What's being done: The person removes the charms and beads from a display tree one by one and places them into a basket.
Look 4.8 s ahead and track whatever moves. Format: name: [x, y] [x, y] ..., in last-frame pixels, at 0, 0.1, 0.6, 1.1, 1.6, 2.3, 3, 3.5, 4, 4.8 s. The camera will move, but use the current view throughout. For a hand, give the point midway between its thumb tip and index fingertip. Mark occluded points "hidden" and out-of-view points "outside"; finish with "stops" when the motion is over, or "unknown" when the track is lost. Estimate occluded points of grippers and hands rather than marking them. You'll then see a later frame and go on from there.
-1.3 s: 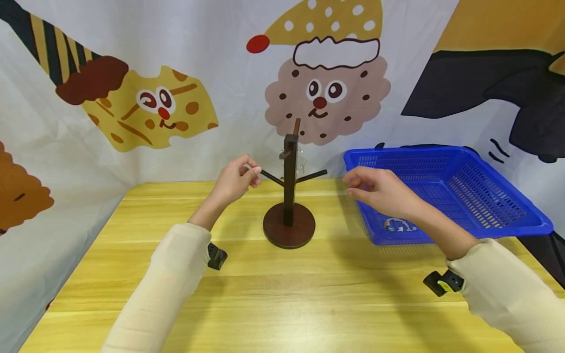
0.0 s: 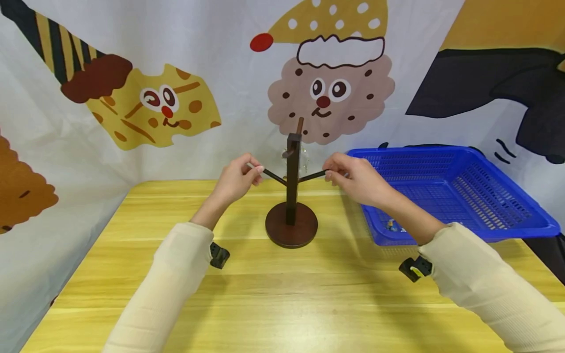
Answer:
left hand: [263, 169] [264, 169] [264, 159] [283, 160] [290, 155] [284, 152] [267, 144] [261, 136] [261, 129] [262, 127]
right hand: [326, 173] [328, 173] [328, 174] [328, 174] [328, 174] [329, 179] [321, 190] [310, 194] [300, 196] [300, 194]

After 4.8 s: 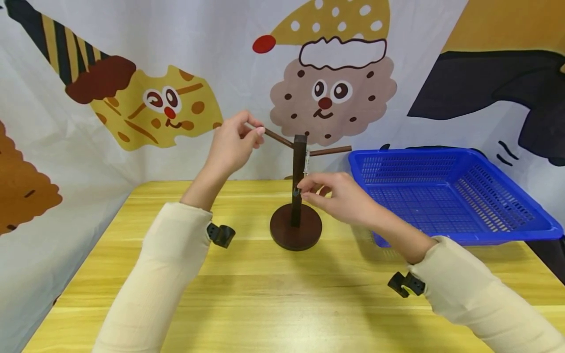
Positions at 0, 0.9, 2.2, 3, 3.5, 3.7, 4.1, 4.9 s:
white beaded charm bracelet: [307, 168] [306, 170] [318, 171] [335, 168] [346, 168] [349, 166] [356, 163] [371, 174]
right hand: [302, 195] [310, 179] [321, 178] [340, 175] [352, 172] [356, 171] [364, 168] [385, 169]

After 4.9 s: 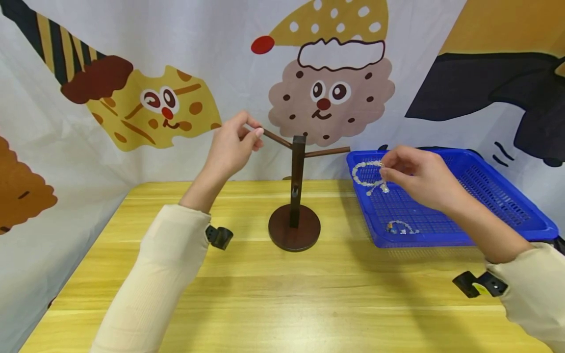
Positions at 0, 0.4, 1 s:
white beaded charm bracelet: [370, 176] [385, 190] [397, 212]
right hand: [383, 171] [396, 183] [404, 205]

